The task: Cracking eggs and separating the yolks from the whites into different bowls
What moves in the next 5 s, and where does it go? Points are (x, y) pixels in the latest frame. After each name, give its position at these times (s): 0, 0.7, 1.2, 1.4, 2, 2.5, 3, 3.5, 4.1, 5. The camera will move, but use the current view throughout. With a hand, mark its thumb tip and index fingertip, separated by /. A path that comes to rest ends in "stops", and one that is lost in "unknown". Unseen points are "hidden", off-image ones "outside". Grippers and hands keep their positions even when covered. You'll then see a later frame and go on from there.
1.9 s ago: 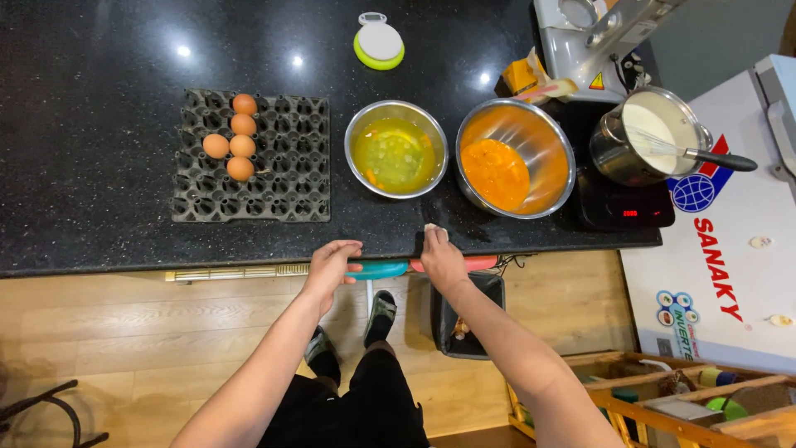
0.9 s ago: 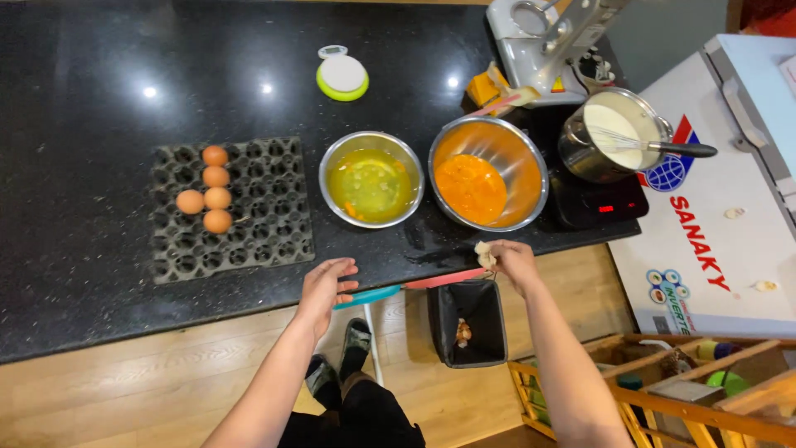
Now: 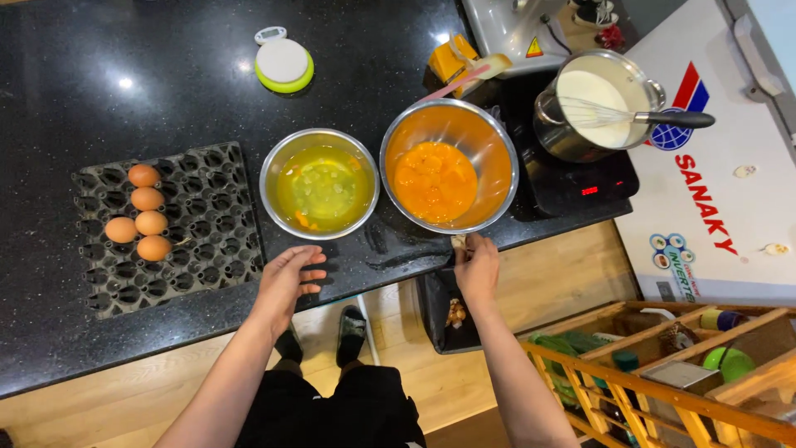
small crumpled tissue: (459, 241) (366, 259) (374, 243) (352, 255) (348, 282) (475, 311) (452, 284) (452, 284) hidden hidden
beige paper napkin: hidden hidden hidden hidden hidden hidden hidden (457, 48) (363, 214) (400, 245)
left hand: (311, 251)/(319, 249) (281, 235)/(293, 237) (265, 222)/(279, 227) (258, 219)/(275, 223) (263, 219)/(277, 222) (270, 226)/(280, 230) (257, 228)/(268, 230) (259, 191)/(275, 197) (242, 201)/(256, 203) (229, 234)/(248, 241)
right hand: (460, 251)/(466, 241) (364, 271)/(361, 263) (371, 264)/(368, 248) (349, 257)/(347, 253) (351, 287)/(343, 279) (486, 310)/(482, 314) (538, 265)/(536, 269) (448, 71)/(450, 66) (365, 249)/(360, 241) (364, 289)/(382, 250)

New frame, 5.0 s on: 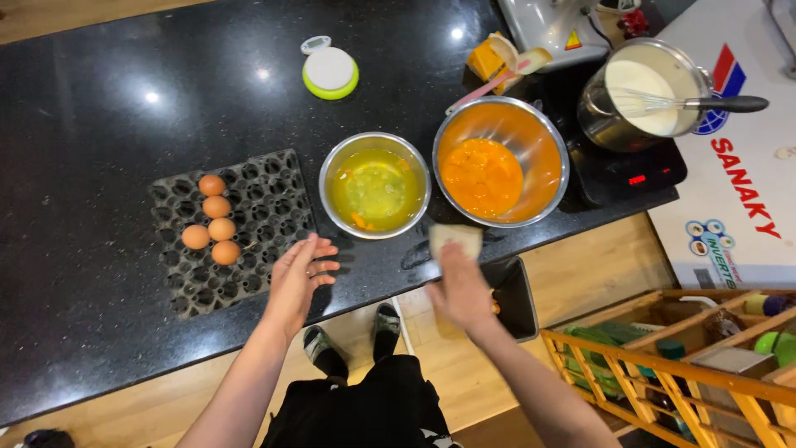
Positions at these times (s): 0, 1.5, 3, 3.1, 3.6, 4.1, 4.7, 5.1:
black egg tray with five eggs: (234, 231) (234, 231) (234, 231) (234, 231) (234, 231) (234, 231) (256, 230) (222, 247)
steel bowl of egg whites: (374, 185) (374, 185) (374, 185) (374, 185) (374, 185) (374, 185) (383, 186) (348, 184)
beige paper napkin: (455, 241) (440, 248) (501, 279) (501, 279) (501, 279) hidden hidden hidden
left hand: (314, 235)/(328, 242) (349, 226)/(358, 236) (234, 248)/(229, 248) (231, 247)/(225, 247) (215, 243)/(212, 246) (176, 259)/(147, 273) (177, 258)/(174, 280) (127, 287)/(137, 310)
right hand: (428, 284)/(444, 247) (466, 296)/(425, 262) (551, 282)/(554, 283) (582, 264)/(578, 266) (676, 173)/(682, 171) (493, 227)/(487, 233) (410, 219)/(400, 230) (377, 223)/(368, 234)

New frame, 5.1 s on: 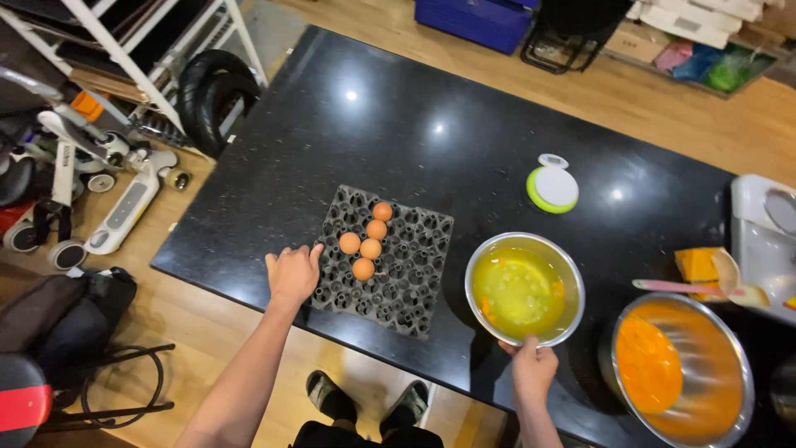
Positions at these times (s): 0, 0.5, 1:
black egg tray with five eggs: (382, 259) (383, 221) (388, 208)
steel bowl of egg whites: (525, 289) (520, 288) (509, 275)
left hand: (318, 247)/(307, 266) (325, 199)/(316, 212) (337, 181)/(329, 189)
right hand: (529, 337)/(513, 340) (515, 332)/(500, 333) (499, 315)/(487, 311)

